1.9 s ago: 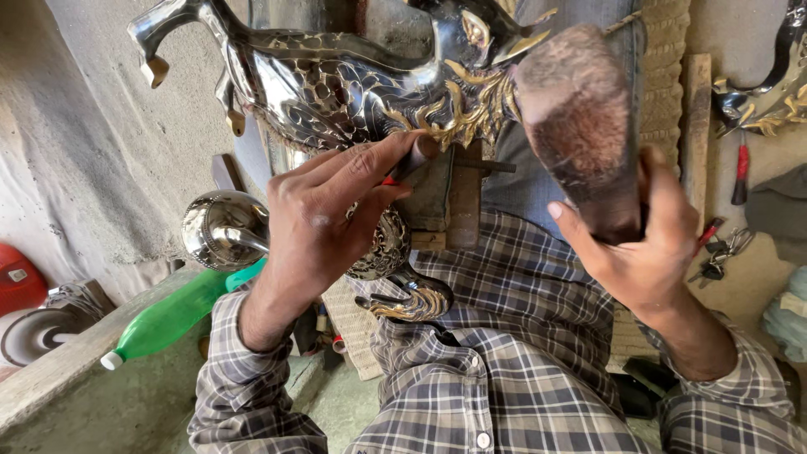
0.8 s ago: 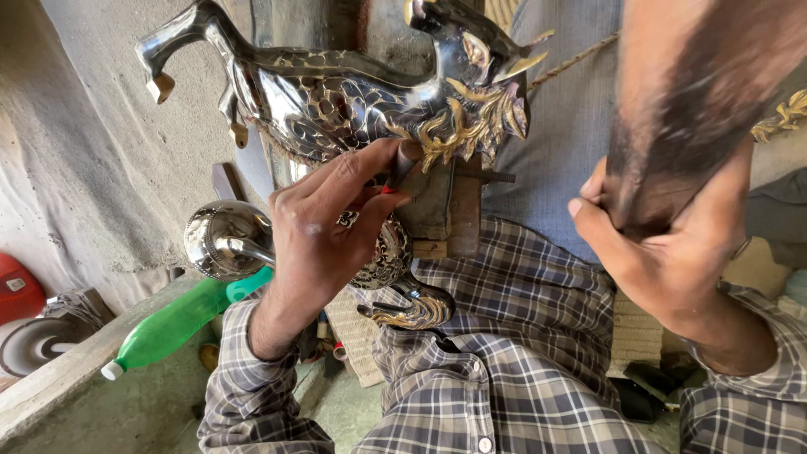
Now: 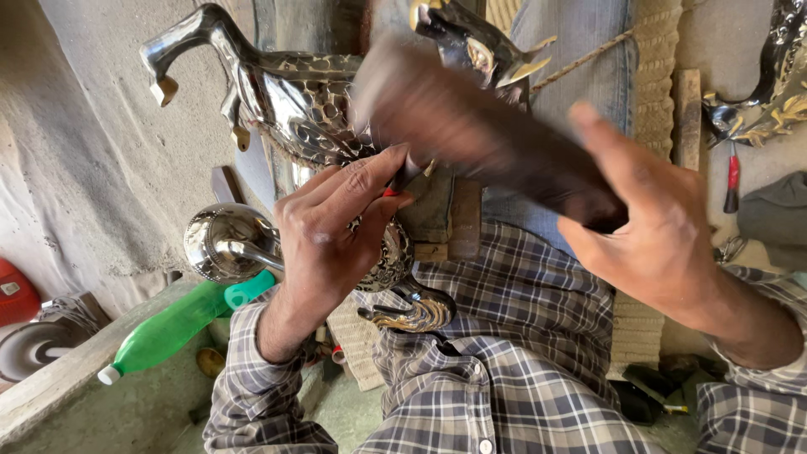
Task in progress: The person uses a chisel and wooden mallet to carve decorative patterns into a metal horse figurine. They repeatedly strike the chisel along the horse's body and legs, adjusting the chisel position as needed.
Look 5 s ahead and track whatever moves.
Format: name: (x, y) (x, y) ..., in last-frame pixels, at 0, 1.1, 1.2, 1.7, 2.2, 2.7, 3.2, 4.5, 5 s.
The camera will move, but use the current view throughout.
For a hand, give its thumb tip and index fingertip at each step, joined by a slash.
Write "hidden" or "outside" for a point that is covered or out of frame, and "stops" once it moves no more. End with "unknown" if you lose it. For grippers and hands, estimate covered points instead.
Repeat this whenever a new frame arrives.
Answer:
dark wooden mallet: (494, 141) (483, 156) (496, 147) (505, 175) (446, 276) (409, 294) (447, 235) (434, 204) (449, 226)
small chisel with red band: (401, 179) (397, 188) (382, 191) (361, 252) hidden hidden hidden hidden (324, 285)
left hand: (400, 194)/(402, 157) (394, 199)/(402, 159) (392, 198)/(392, 168) (385, 243)/(353, 242) (307, 281)/(337, 224) (372, 243)/(347, 218) (365, 230)/(355, 226) (372, 229)/(353, 218) (351, 259)/(299, 279)
right hand: (558, 196)/(580, 121) (566, 189)/(546, 139) (553, 211)/(575, 147) (537, 232)/(574, 180) (521, 256)/(522, 277) (521, 240)/(529, 268) (543, 213)/(519, 231) (547, 195)/(561, 188) (559, 204)/(528, 217)

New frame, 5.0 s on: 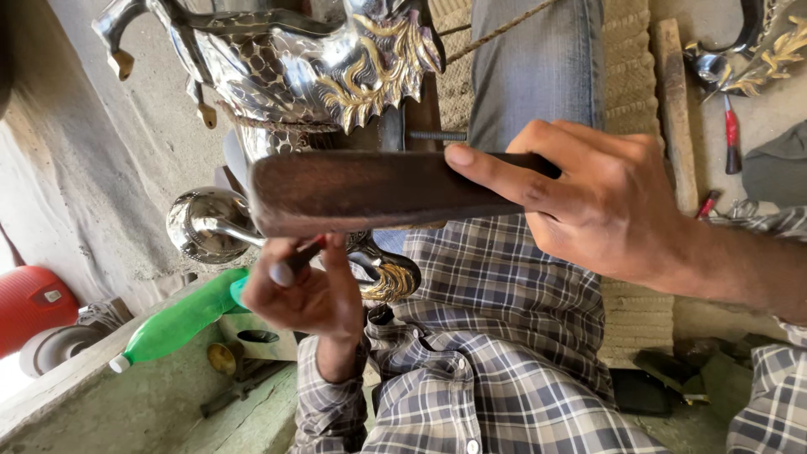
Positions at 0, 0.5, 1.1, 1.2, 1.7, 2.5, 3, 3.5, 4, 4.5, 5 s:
dark wooden mallet: (403, 187) (447, 263) (447, 323) (481, 241) (450, 282) (434, 305) (449, 242) (444, 229) (661, 132) (576, 105) (468, 93)
small chisel with red band: (298, 260) (336, 222) (314, 260) (314, 258) (314, 246) (328, 251) hidden hidden hidden hidden hidden
twisted rope loop: (288, 126) (288, 126) (288, 126) (288, 126) (288, 126) (288, 126) (288, 126) (288, 126) (288, 126) (299, 116) (358, 181)
left hand: (326, 235)/(271, 253) (363, 245)/(330, 239) (343, 234)/(339, 227) (339, 226)/(331, 220) (337, 223)/(328, 213) (349, 239)/(334, 221) (310, 292)/(299, 239) (351, 251)/(307, 256) (416, 324)/(403, 333) (278, 155)/(265, 121) (284, 197)/(309, 169)
right hand: (523, 163)/(469, 162) (479, 227)/(457, 262) (464, 267)/(453, 338) (473, 239)/(424, 270) (481, 238)/(466, 270) (473, 261)/(461, 270) (483, 202)/(446, 234) (490, 196)/(437, 207) (565, 131)/(594, 110) (504, 173)/(518, 126) (478, 178)/(481, 102)

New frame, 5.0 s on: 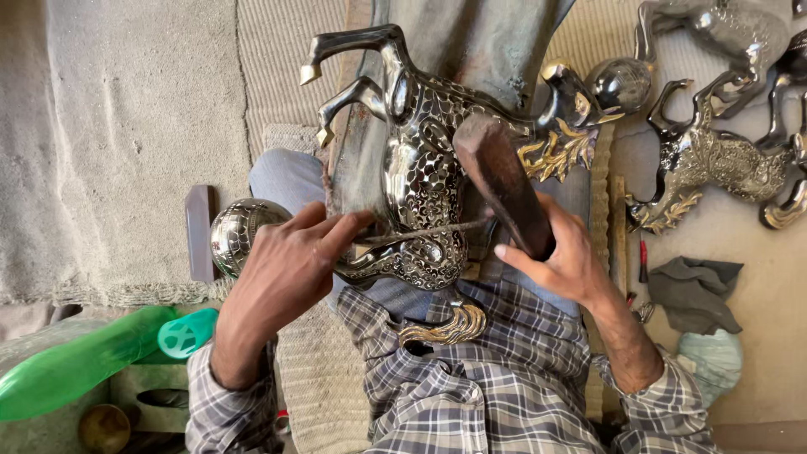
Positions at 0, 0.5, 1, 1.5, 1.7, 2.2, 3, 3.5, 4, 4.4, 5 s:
dark wooden mallet: (504, 187) (689, 238) (633, 180) (517, 169) (536, 135) (494, 167) (492, 161) (500, 128) (514, 124) (526, 134) (494, 149)
small chisel with red band: hidden (397, 160) (423, 155) (416, 188) (420, 180) (420, 183) (418, 189) (424, 185) (427, 178) (429, 184) (412, 181)
left hand: (318, 233)/(359, 212) (411, 182)/(405, 141) (434, 185)/(431, 126) (423, 202)/(424, 153) (425, 200)/(430, 155) (422, 208)/(427, 172) (423, 209)/(429, 175) (423, 213)/(431, 182) (427, 205)/(438, 171) (429, 207)/(432, 181) (424, 197)/(429, 151)
right hand: (500, 252)/(511, 196) (569, 250)/(616, 210) (570, 247)/(597, 225) (579, 215)/(577, 134) (592, 190)/(614, 112) (578, 179)/(544, 110) (587, 179)/(531, 126) (580, 181)/(574, 90) (580, 178)/(566, 77) (592, 177)/(576, 89) (615, 168)/(541, 118)

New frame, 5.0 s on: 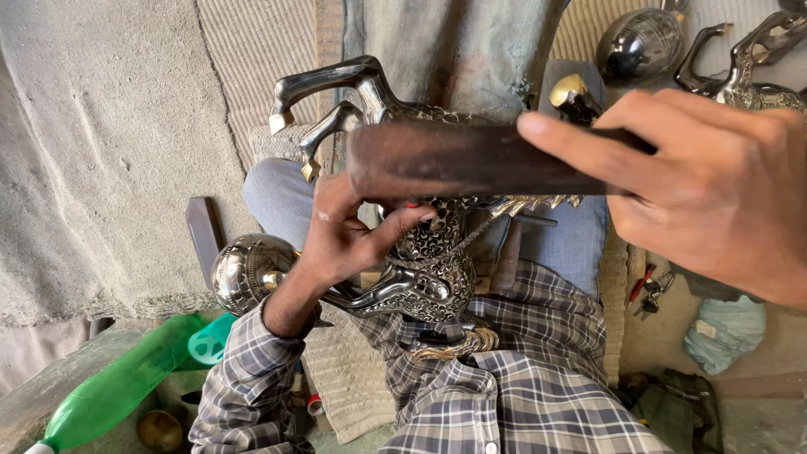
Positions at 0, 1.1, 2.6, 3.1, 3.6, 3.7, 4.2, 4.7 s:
dark wooden mallet: (498, 160) (737, 136) (556, 157) (605, 117) (576, 137) (655, 129) (731, 222) outside
small chisel with red band: (411, 203) (435, 180) (434, 194) (452, 181) (416, 150) (398, 141) (461, 147) (483, 172)
left hand: (425, 216)/(426, 172) (434, 207)/(451, 160) (441, 213)/(456, 160) (446, 208)/(463, 159) (440, 178)/(442, 130) (423, 175)/(412, 124) (461, 183)/(474, 111) (470, 193)/(496, 139)
right hand: (637, 170)/(550, 135) (639, 187)/(663, 179) (647, 184)/(610, 106) (664, 166)/(644, 96) (626, 191)/(653, 104) (625, 207)/(694, 117) (605, 250)/(670, 206) (683, 223)/(784, 178)

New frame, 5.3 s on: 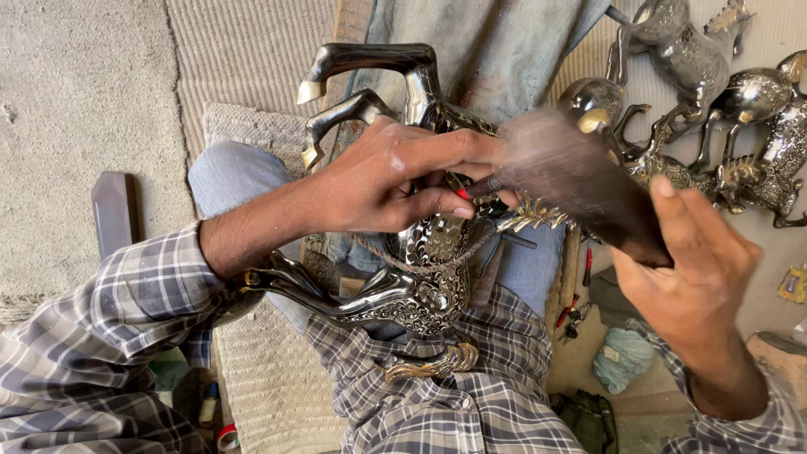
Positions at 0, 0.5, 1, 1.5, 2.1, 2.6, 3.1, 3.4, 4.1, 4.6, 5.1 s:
dark wooden mallet: (586, 187) (653, 152) (584, 183) (722, 131) (611, 186) (748, 206) (684, 169) (771, 242) (635, 196) (751, 166) (647, 184)
small chisel with red band: (483, 188) (496, 184) (481, 190) (497, 188) (491, 190) (506, 186) (498, 189) (492, 194) stops
left hand: (471, 210)/(511, 153) (471, 213)/(508, 156) (472, 212)/(512, 158) (473, 216)/(518, 160) (475, 212)/(518, 164) (479, 199)/(528, 155) (477, 216)/(518, 160) (476, 212)/(506, 158) (471, 215)/(516, 167) stops
right hand: (625, 233)/(708, 176) (639, 230)/(715, 157) (641, 208)/(652, 159) (652, 215)/(714, 129) (662, 218)/(694, 164) (661, 212)/(692, 182) (658, 214)/(744, 162) (675, 221)/(745, 185) (674, 221)/(702, 170) (691, 226)/(690, 192) (709, 230)/(680, 211)

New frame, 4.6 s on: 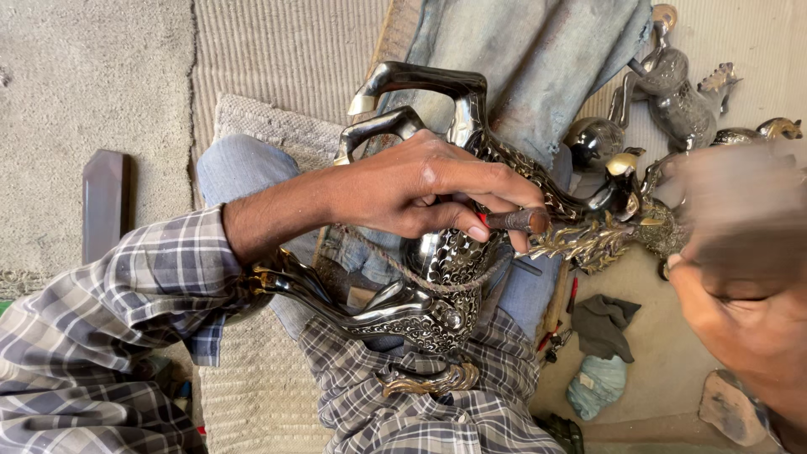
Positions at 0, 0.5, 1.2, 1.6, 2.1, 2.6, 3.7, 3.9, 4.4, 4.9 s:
dark wooden mallet: (744, 221) (646, 226) (755, 277) (655, 216) (661, 259) (725, 240) (637, 241) (740, 244) (631, 246) (734, 320)
small chisel with red band: (511, 221) (511, 219) (527, 225) (538, 207) (539, 231) (539, 227) (534, 234) (536, 235) (534, 231) (550, 229)
left hand: (487, 237)/(540, 199) (488, 238)/(539, 200) (494, 224)/(553, 202) (506, 220)/(573, 192) (511, 246)/(576, 211) (510, 240)/(573, 206) (500, 240)/(569, 210) (503, 240)/(569, 216) (521, 241)/(583, 212) (517, 241)/(583, 205)
right hand: (682, 269)/(689, 238) (698, 274)/(676, 255) (674, 253)/(706, 251) (637, 263)/(709, 222) (621, 283)/(701, 268) (615, 271)/(718, 244) (642, 270)/(673, 248) (651, 270)/(696, 246) (672, 270)/(704, 242) (689, 285)/(733, 302)

